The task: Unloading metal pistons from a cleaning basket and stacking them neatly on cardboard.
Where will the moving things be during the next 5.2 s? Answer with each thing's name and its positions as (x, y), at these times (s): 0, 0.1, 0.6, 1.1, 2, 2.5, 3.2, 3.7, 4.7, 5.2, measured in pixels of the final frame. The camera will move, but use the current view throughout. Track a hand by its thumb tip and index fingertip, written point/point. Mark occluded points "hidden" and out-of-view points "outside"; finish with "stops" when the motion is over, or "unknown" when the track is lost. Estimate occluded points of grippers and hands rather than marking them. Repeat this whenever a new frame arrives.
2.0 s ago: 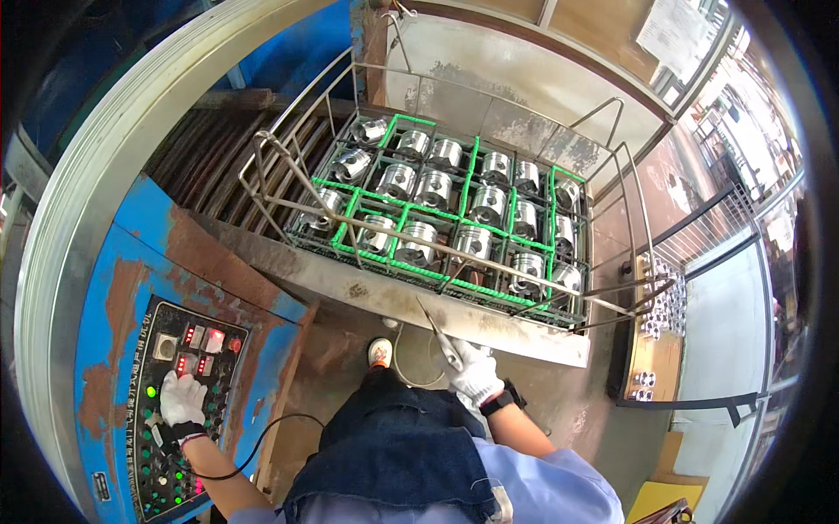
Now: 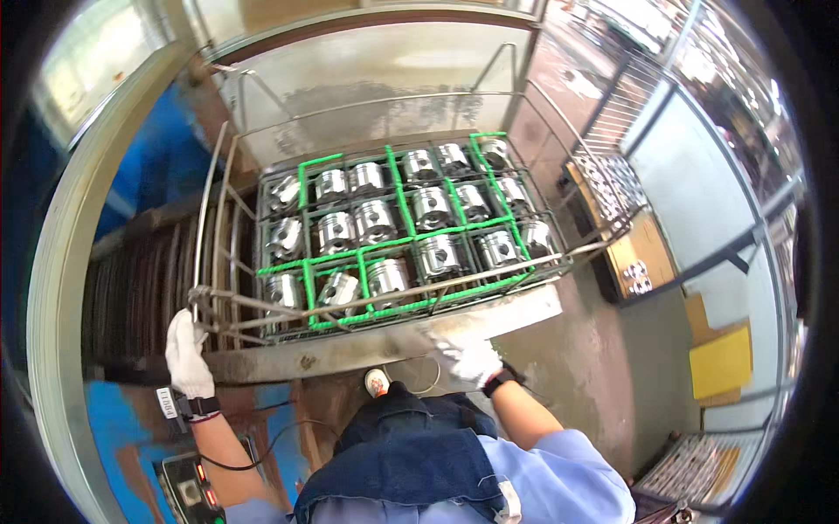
air blow gun with hose: (446, 348) (486, 344) (562, 319) (521, 251) (472, 228) (355, 273) (314, 234) (491, 177) (388, 207) (286, 229)
left hand: (190, 320)/(196, 311) (191, 298)/(199, 292) (204, 287)/(206, 282) (185, 295)/(186, 299) (210, 278)/(209, 297) (212, 278)/(213, 296) (212, 279)/(213, 301) (210, 279)/(207, 301) (215, 278)/(214, 300) (210, 282)/(212, 310)
right hand: (433, 360)/(429, 350) (484, 357)/(481, 342) (550, 319)/(556, 316) (516, 267)/(518, 261) (473, 236)/(488, 232) (377, 272)/(377, 266) (320, 246)/(324, 235) (490, 179)/(500, 183) (382, 208)/(399, 208) (301, 230)/(308, 225)

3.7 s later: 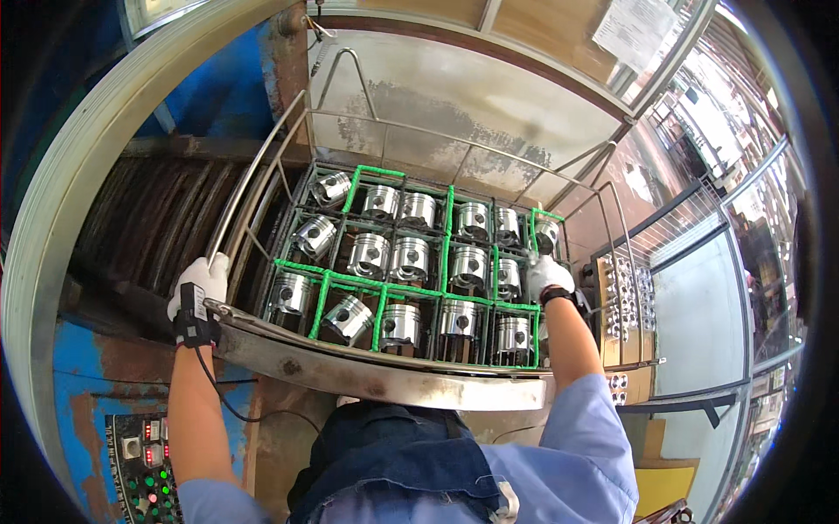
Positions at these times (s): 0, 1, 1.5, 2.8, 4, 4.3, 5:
air blow gun with hose: (532, 258) (424, 249) (314, 227) (562, 253) (322, 297) (560, 369) (466, 401)
left hand: (221, 255)/(209, 273) (226, 257)/(216, 275) (220, 260)/(211, 285) (225, 258)/(214, 273) (226, 250)/(221, 257) (224, 248)/(223, 251) (208, 265)/(206, 249)
right hand: (530, 261)/(537, 267) (420, 249)/(435, 253) (329, 235)/(339, 231) (546, 262)/(553, 259) (318, 319)/(330, 294) (546, 365)/(554, 350) (458, 406)/(456, 389)

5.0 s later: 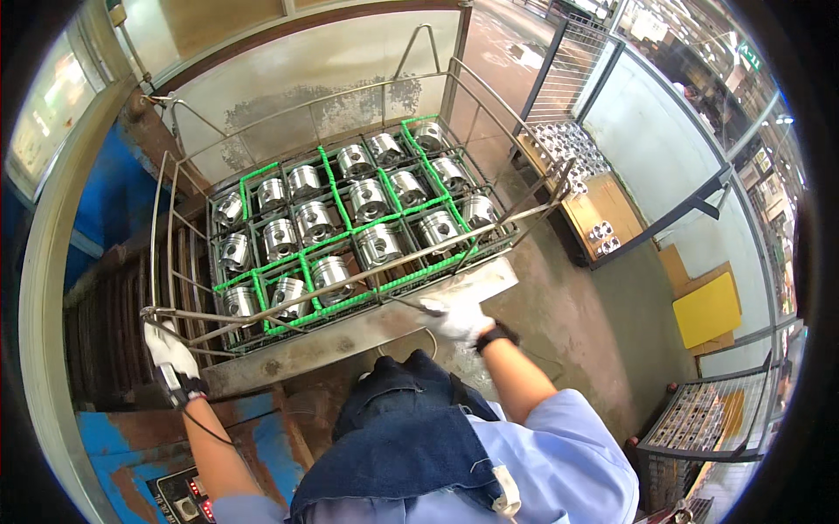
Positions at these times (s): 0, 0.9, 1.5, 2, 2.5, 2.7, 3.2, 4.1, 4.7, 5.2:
air blow gun with hose: (431, 312) (521, 283) (323, 365) (194, 462) hidden hidden hidden hidden hidden hidden
shiny metal piston: (332, 278) (332, 278) (332, 278) (332, 278) (332, 278) (332, 278) (332, 278) (338, 282) (341, 284) (355, 231)
shiny metal piston: (379, 245) (379, 245) (379, 245) (379, 245) (379, 245) (379, 245) (379, 245) (379, 245) (382, 254) (398, 216)
left hand: (167, 317)/(160, 307) (379, 469)/(374, 473) (348, 494)/(353, 497) outside outside outside (303, 468)/(280, 457) (350, 279)/(339, 277) (351, 272)/(347, 264) (346, 221)/(343, 222)
right hand: (431, 321)/(423, 307) (507, 281)/(510, 267) (314, 367)/(306, 356) unknown

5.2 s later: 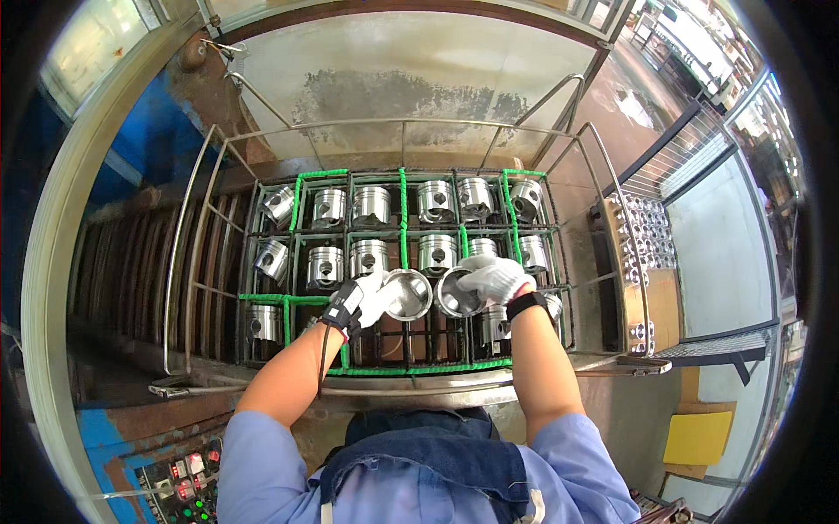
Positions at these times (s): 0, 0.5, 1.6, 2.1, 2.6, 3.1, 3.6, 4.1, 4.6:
shiny metal piston: (406, 295) (410, 307) (374, 289) (349, 259) (626, 390) (644, 343) (649, 307) (642, 298) (642, 298)
shiny metal piston: (458, 292) (468, 300) (464, 283) (592, 490) (603, 472) (634, 389) (650, 327) (638, 314) (638, 315)
shiny metal piston: (368, 258) (383, 260) (335, 278) (465, 300) (702, 323) (664, 309) (670, 276) (661, 283) (646, 295)
shiny metal piston: (482, 250) (491, 256) (528, 247) (635, 453) (627, 471) (655, 389) (665, 326) (650, 314) (638, 316)
left hand: (400, 286)/(397, 277) (371, 245)/(375, 254) (350, 290)/(338, 277) (336, 237)/(340, 234) (665, 358)/(666, 327) (652, 327)/(653, 322) (655, 298)/(654, 298) (647, 299)/(643, 296) (631, 313)/(628, 309)
right hand: (465, 285)/(464, 276) (477, 272)/(479, 257) (488, 270)/(492, 269) (599, 482)/(609, 457) (612, 475)/(613, 468) (644, 390)/(641, 386) (656, 327)/(652, 328) (639, 312)/(638, 317) (627, 318)/(627, 320)

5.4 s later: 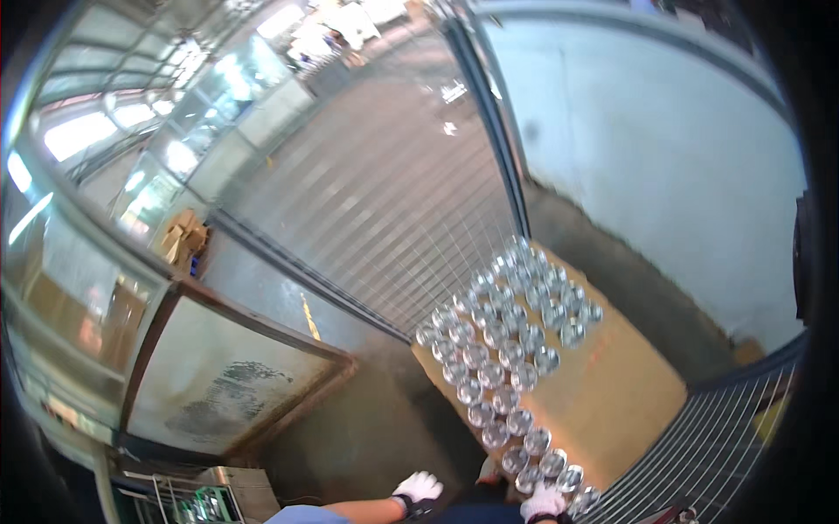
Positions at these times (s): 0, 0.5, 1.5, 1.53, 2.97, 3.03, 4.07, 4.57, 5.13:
left hand: (434, 494)/(434, 489) outside outside outside unknown
right hand: (525, 500)/(540, 482) (536, 489)/(549, 472) outside outside unknown

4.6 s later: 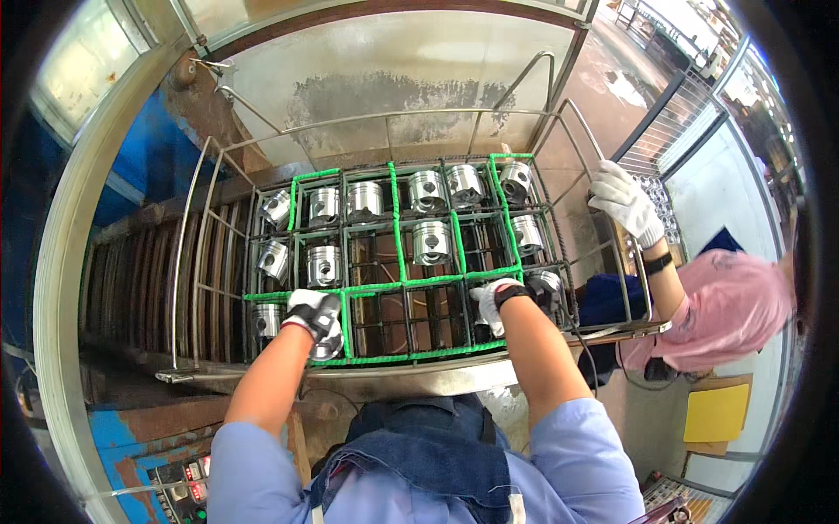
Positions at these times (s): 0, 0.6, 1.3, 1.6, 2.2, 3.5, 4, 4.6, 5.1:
shiny metal piston: (325, 341) (395, 277) (377, 287) (394, 273) (372, 280) (648, 286) (661, 248) (663, 234) (648, 233)
shiny metal piston: (486, 308) (469, 273) (456, 282) (473, 273) (511, 389) (664, 342) (670, 277) (658, 289) (663, 282)
shiny metal piston: (323, 265) (323, 265) (291, 274) (323, 265) (324, 262) (651, 254) (663, 213) (671, 208) (660, 222)
shiny metal piston: (527, 234) (527, 234) (495, 222) (521, 225) (565, 342) (689, 336) (690, 277) (678, 290) (668, 299)
left hand: (333, 310)/(327, 310) (381, 269)/(385, 271) (314, 248)/(310, 245) (384, 269)/(354, 281) (366, 271)/(353, 267) (652, 274)/(649, 267) (664, 237)/(663, 231) (669, 227)/(669, 228) (654, 230)/(653, 232)
right hand: (481, 317)/(477, 292) (475, 264)/(479, 248) (514, 209)/(513, 210) (477, 253)/(502, 242) (573, 382)/(525, 342) (678, 336)/(675, 337) (679, 275)/(677, 273) (666, 289)/(665, 292) (659, 292)/(658, 294)

